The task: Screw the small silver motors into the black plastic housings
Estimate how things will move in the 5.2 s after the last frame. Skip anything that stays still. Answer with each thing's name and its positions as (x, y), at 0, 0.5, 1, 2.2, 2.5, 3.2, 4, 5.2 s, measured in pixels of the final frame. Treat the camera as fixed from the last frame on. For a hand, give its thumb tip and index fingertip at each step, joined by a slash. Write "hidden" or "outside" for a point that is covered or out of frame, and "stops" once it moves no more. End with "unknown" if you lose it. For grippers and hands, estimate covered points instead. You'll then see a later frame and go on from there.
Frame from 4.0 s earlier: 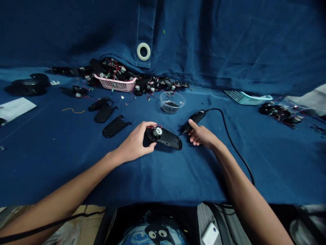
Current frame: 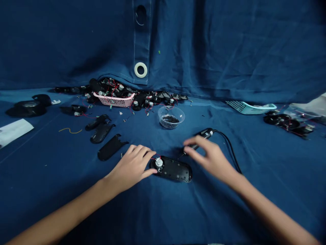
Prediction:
black housing with silver motor: (179, 98) (192, 104) (201, 108) (223, 166) (220, 164) (227, 165) (233, 165) (198, 173)
left hand: (155, 170)/(156, 154) (151, 158)/(154, 151) (151, 157)/(156, 151) (221, 182)/(212, 103) (218, 180)/(216, 102) (211, 179)/(230, 102) (207, 175)/(213, 106) (208, 144)/(204, 116)

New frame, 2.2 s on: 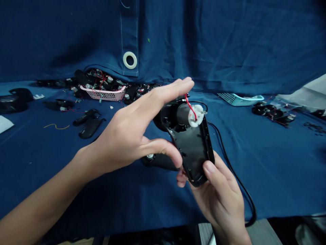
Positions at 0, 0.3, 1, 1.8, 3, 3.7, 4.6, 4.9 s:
black housing with silver motor: (190, 142) (188, 140) hidden (200, 141) (167, 151) stops
left hand: (195, 162)/(192, 85) (193, 161)/(195, 83) (188, 162)/(207, 81) (186, 158)/(193, 88) (187, 127)/(186, 100) (173, 112)/(183, 107) (173, 114)/(184, 108) (171, 114)/(182, 109)
right hand: (204, 160)/(190, 161) (200, 158)/(187, 159) (202, 161)/(194, 161) (207, 167)/(201, 160) (177, 180)/(177, 170) (179, 178)/(174, 176) (175, 174)/(171, 177) (175, 173)/(170, 176)

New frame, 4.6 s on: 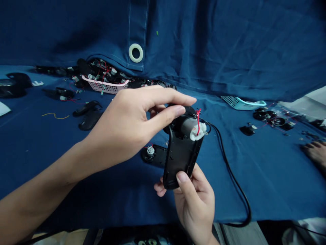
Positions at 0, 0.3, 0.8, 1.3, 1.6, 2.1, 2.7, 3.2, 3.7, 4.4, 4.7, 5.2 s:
black housing with silver motor: (159, 156) (159, 156) (159, 156) (159, 156) (159, 156) (159, 156) (159, 156) (159, 156) (163, 158) (163, 137) (163, 140) (172, 140)
black housing with silver motor: (182, 148) (183, 149) (183, 151) (183, 151) (182, 149) (184, 149) (184, 152) (193, 137) (177, 125) (182, 126) stops
left hand: (186, 109)/(197, 104) (184, 109)/(195, 105) (183, 107)/(193, 105) (181, 107)/(190, 105) (177, 108)/(185, 107) (178, 110)/(186, 109) (177, 116)/(186, 114) (170, 119)/(174, 113) (152, 164)/(157, 141) (148, 130)/(145, 121) (155, 141)/(148, 123) (161, 139)/(153, 124)
right hand: (179, 172)/(174, 175) (179, 171)/(173, 174) (181, 172)/(175, 176) (182, 172)/(176, 176) (187, 170)/(181, 171) (189, 170)/(183, 171) (191, 173)/(184, 173) (207, 145)/(198, 150) (184, 121)/(183, 127) (176, 151)/(170, 145) (176, 155)/(169, 146) (179, 151)/(177, 145)

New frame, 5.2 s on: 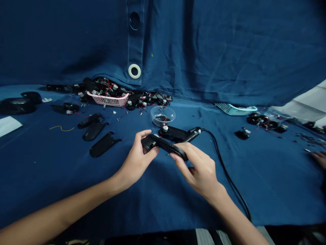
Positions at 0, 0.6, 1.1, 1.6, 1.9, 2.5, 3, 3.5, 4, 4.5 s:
black housing with silver motor: (165, 145) (169, 147) (165, 155) (169, 163) (170, 160) (170, 154) (172, 142) (189, 105) (170, 97) (172, 98)
left hand: (158, 145)/(151, 132) (160, 152)/(158, 137) (160, 151)/(155, 124) (169, 156)/(157, 117) (166, 154)/(164, 119) (163, 151)/(171, 124) (160, 144)/(164, 117) (146, 147)/(149, 136) (144, 148)/(146, 139) (125, 138)/(124, 129)
right hand: (172, 155)/(170, 150) (176, 153)/(176, 155) (173, 173)/(167, 167) (179, 183)/(169, 189) (181, 186)/(171, 183) (180, 184)/(173, 174) (179, 162)/(175, 152) (191, 108)/(191, 105) (171, 104)/(173, 101) (213, 115)/(217, 113)

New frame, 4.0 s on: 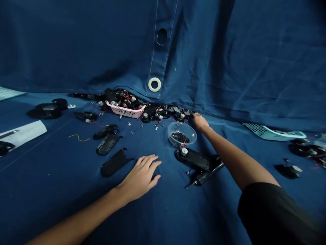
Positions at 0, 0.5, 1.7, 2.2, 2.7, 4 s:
black housing with silver motor: (194, 159) (194, 159) (191, 156) (215, 135) (188, 110) (185, 111)
black plastic housing shell: (115, 163) (115, 163) (135, 172) (135, 172) stops
left hand: (158, 175)/(161, 163) (138, 160)/(139, 149) (142, 178)/(140, 160) (142, 176)/(141, 159) stops
right hand: (190, 120)/(191, 116) (244, 140)/(249, 137) (193, 165)/(189, 148) (218, 138)/(211, 133) (186, 110)/(189, 107) (162, 104)/(166, 101)

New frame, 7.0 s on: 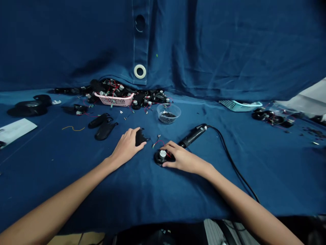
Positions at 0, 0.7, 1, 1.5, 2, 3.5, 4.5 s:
black plastic housing shell: (137, 139) (142, 147) (141, 146) (142, 156) (143, 157) (147, 148) (148, 149)
round black motor mount with wires: (164, 157) (161, 156) (156, 157) (161, 150) (159, 151) (160, 147) (161, 148)
left hand: (144, 142)/(140, 129) (144, 149)/(148, 145) (146, 146)/(146, 142) (147, 147)/(149, 148) (151, 164)/(145, 147) (152, 156)/(155, 149) (153, 157)/(155, 150)
right hand: (163, 166)/(158, 151) (162, 167)/(164, 156) (161, 164)/(158, 152) (161, 161)/(163, 139) (161, 154)/(156, 143) (161, 150)/(159, 143) (162, 151)/(159, 145)

